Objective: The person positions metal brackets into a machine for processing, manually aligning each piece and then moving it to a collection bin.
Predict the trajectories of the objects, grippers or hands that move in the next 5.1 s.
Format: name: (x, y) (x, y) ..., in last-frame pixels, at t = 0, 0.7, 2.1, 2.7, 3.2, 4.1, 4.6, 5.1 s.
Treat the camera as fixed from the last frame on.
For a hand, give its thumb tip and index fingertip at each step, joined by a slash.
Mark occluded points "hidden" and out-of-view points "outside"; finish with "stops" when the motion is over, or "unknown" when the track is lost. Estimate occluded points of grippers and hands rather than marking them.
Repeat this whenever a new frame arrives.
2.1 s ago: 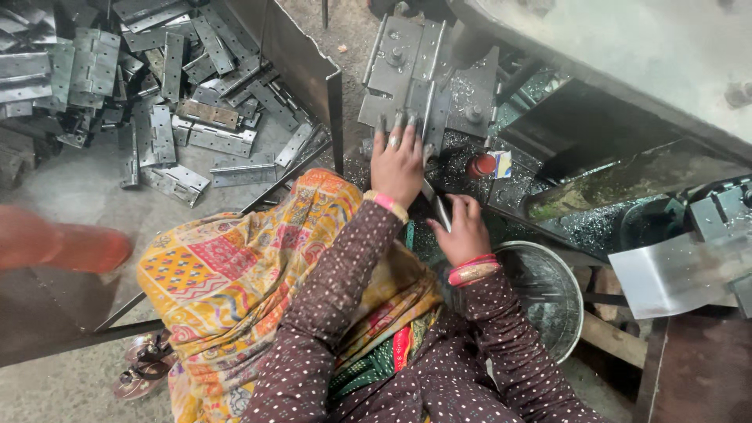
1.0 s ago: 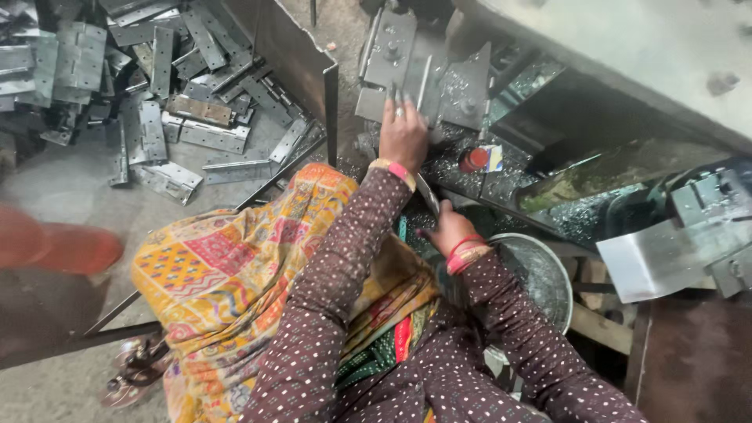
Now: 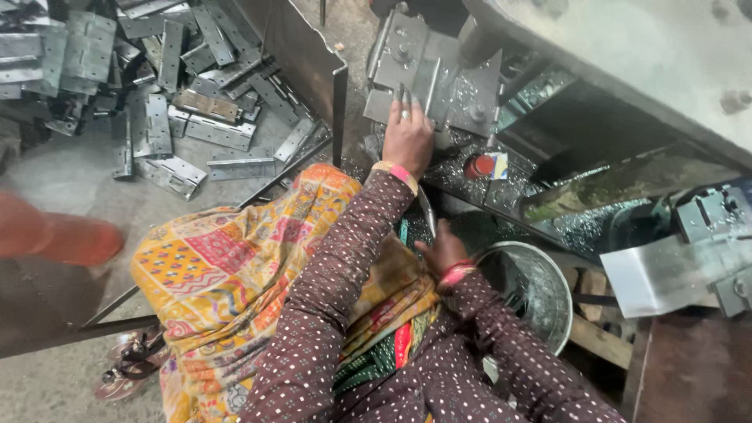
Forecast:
bent metal lever handle: (428, 214) (438, 201) (433, 204) (430, 214) (430, 207) (437, 195) (443, 196) (437, 199)
steel hinge: (431, 89) (439, 65) (402, 98) (434, 106) (432, 79) (441, 63) (451, 57) (439, 53)
left hand: (425, 128)/(420, 117) (428, 99)/(426, 85) (413, 118)/(407, 100) (425, 143)/(422, 125) (428, 107)/(421, 87) (430, 103)/(429, 90) (436, 95)/(434, 85) (327, 91)/(329, 72)
right hand: (419, 244)/(442, 230) (427, 233)/(454, 218) (431, 220)/(456, 199) (421, 238)/(442, 224) (420, 236)/(443, 216) (427, 229)/(454, 215) (438, 225)/(461, 214) (434, 228)/(456, 221)

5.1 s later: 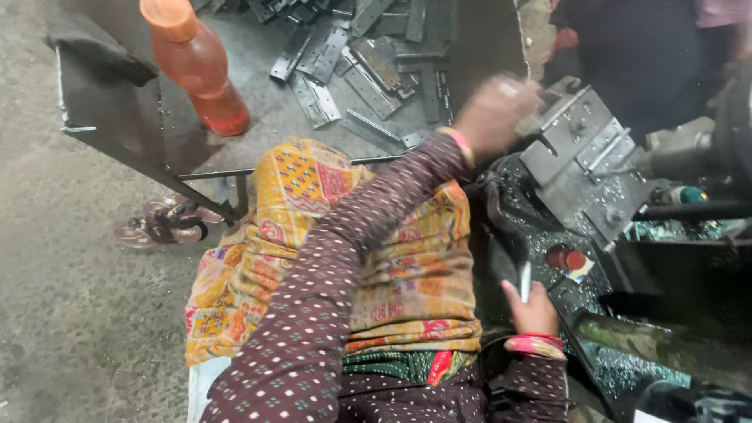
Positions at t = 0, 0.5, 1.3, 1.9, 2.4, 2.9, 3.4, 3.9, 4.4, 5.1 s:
bent metal lever handle: (522, 264) (526, 266) (527, 255) (529, 261) (517, 259) (509, 268) (526, 263) (511, 268) (505, 262) (519, 263)
steel hinge: (325, 53) (335, 38) (556, 151) (593, 188) (597, 183) (593, 185) (588, 188) (605, 168) (612, 158) (622, 153)
left hand: (517, 118)/(531, 105) (337, 56)/(334, 51) (533, 148)/(548, 133) (568, 214)/(571, 194) (558, 216)/(566, 199) (560, 208)/(564, 194) (560, 210)/(562, 197) (573, 200)/(576, 184) (582, 188)/(585, 176) (588, 176)/(591, 166)
right hand: (503, 288)/(524, 295) (507, 286)/(530, 296) (502, 274)/(528, 282) (501, 275)/(533, 280) (490, 282)/(521, 284) (485, 283)/(513, 284) (501, 280)/(530, 284) (487, 287)/(514, 289) (483, 284)/(509, 286) (492, 283)/(522, 284)

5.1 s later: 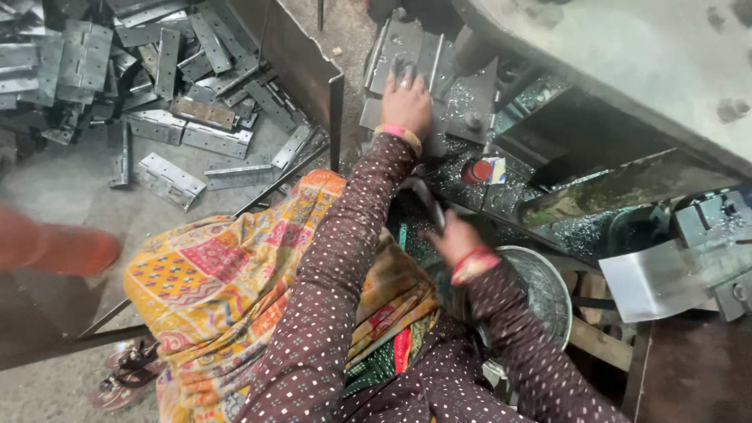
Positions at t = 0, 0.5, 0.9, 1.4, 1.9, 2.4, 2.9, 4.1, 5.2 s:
steel hinge: (435, 65) (431, 67) (433, 71) (428, 128) (404, 96) (424, 106) (426, 111) (435, 76) (431, 66)
rust-tinted steel hinge: (206, 113) (206, 113) (206, 113) (206, 113) (206, 113) (206, 113) (206, 113) (206, 113) (177, 115)
left hand: (424, 101)/(423, 90) (421, 103)/(419, 93) (423, 109)/(422, 97) (414, 153)/(418, 139) (425, 120)/(421, 98) (420, 137)/(417, 119) (419, 147)/(417, 131) (430, 113)/(423, 101) (246, 110)/(218, 105)
right hand: (421, 237)/(447, 219) (421, 233)/(446, 221) (421, 239)/(445, 227) (448, 203)/(483, 178) (443, 207)/(470, 183) (428, 229)/(450, 203) (421, 230)/(444, 212) (414, 244)/(437, 231) (452, 197)/(469, 182)

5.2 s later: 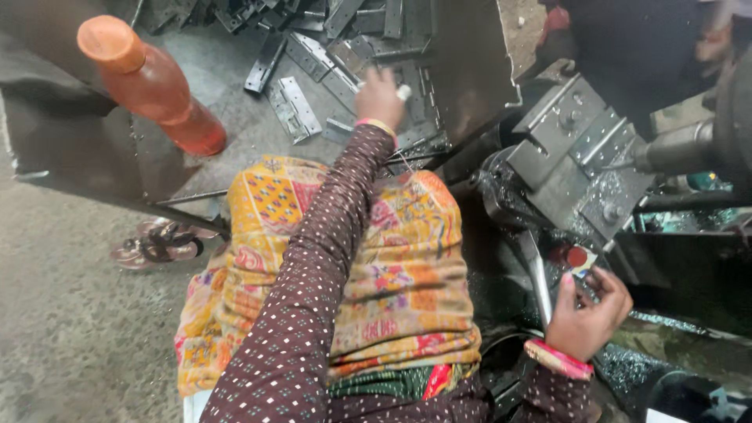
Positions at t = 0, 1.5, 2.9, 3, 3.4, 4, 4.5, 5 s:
bent metal lever handle: (535, 268) (549, 268) (510, 262) (517, 253) (502, 267) (512, 261) (503, 266) (541, 260)
rust-tinted steel hinge: (358, 65) (571, 205) (592, 174) (594, 165) (594, 170) (607, 159) (607, 146) (593, 215)
left hand: (408, 90)/(387, 73) (527, 207)/(526, 181) (567, 192)/(562, 172) (563, 186)/(563, 168) (557, 197)/(561, 180) (567, 181)/(570, 169) (574, 165)/(576, 155) (555, 228)/(560, 220)
right hand: (566, 276)/(593, 272) (557, 272)/(574, 267) (486, 288)/(517, 283) (490, 284)/(524, 278) (478, 294)/(505, 292) (483, 288)/(516, 284) (482, 283)/(511, 281) (544, 278)/(589, 273)

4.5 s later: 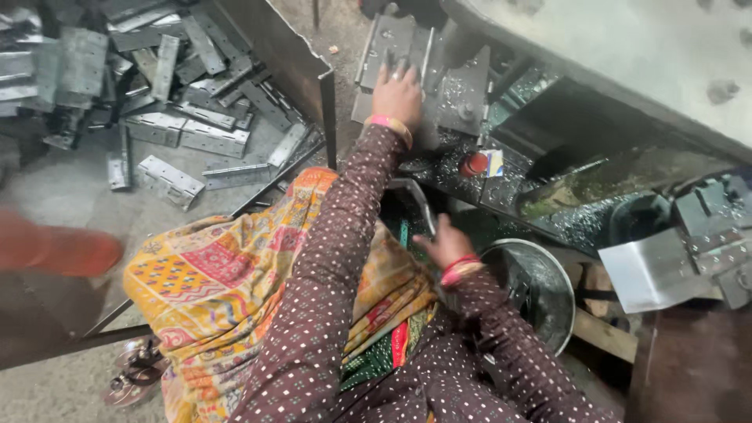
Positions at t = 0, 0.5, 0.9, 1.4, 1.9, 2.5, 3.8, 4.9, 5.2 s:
bent metal lever handle: (424, 208) (430, 188) (429, 193) (432, 198) (429, 198) (431, 196) (420, 200) (425, 201) (431, 203)
rust-tinted steel hinge: (425, 61) (429, 129) (399, 110) (423, 113) (427, 99) (429, 82) (426, 56) stops
steel hinge: (170, 182) (170, 182) (170, 182) (170, 182) (170, 182) (170, 182) (146, 198) (239, 142) (413, 124)
left hand: (417, 91)/(415, 82) (419, 156)/(419, 147) (428, 125)/(427, 116) (422, 140)/(414, 115) (423, 126)/(415, 109) (425, 117)/(417, 104) (172, 158)/(173, 159) (244, 151)/(250, 146) (420, 160)/(423, 143)
right hand: (415, 233)/(439, 217) (443, 201)/(471, 175) (436, 206)/(460, 183) (432, 214)/(452, 191) (425, 234)/(448, 207) (424, 231)/(448, 217) (426, 220)/(444, 193) (422, 219)/(437, 198) (418, 223)/(441, 196)

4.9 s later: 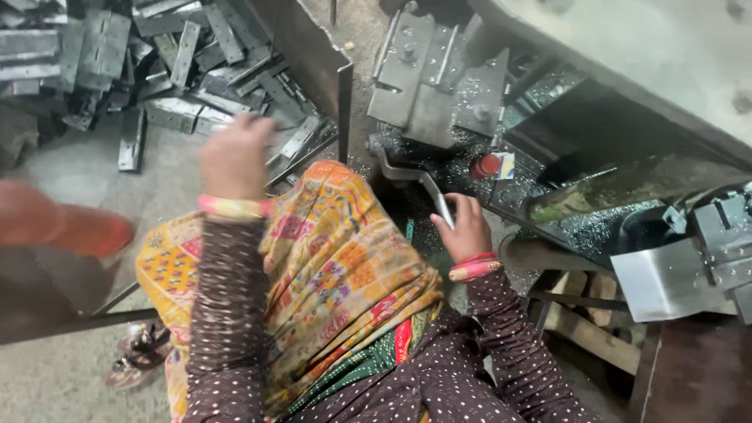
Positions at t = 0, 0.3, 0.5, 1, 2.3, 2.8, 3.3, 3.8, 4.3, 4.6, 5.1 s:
bent metal lever handle: (438, 200) (444, 203) (439, 201) (442, 200) (445, 202) (444, 200) (437, 194) (439, 194) (437, 192) (441, 197) (431, 214)
steel hinge: (261, 127) (435, 117) (433, 114) (439, 110) (447, 80) (448, 68) (441, 74) (440, 136) (415, 103) (437, 117) (436, 109)
left hand: (263, 138)/(269, 134) (437, 157)/(441, 139) (428, 156)/(431, 131) (429, 149)/(427, 132) (442, 115)/(439, 102) (438, 103)/(437, 90) (431, 126)/(428, 115) (436, 146)/(438, 139) (431, 123)/(416, 101) (434, 156)/(429, 124) (432, 139)/(425, 123)
right hand: (434, 217)/(450, 197) (430, 221)/(454, 196) (426, 226)/(453, 198) (428, 228)/(456, 202) (435, 231)/(461, 211) (433, 229)/(461, 214) (443, 211)/(470, 189) (445, 206)/(475, 182) (445, 208)/(469, 185) (444, 210)/(467, 188) (422, 248)/(447, 228)

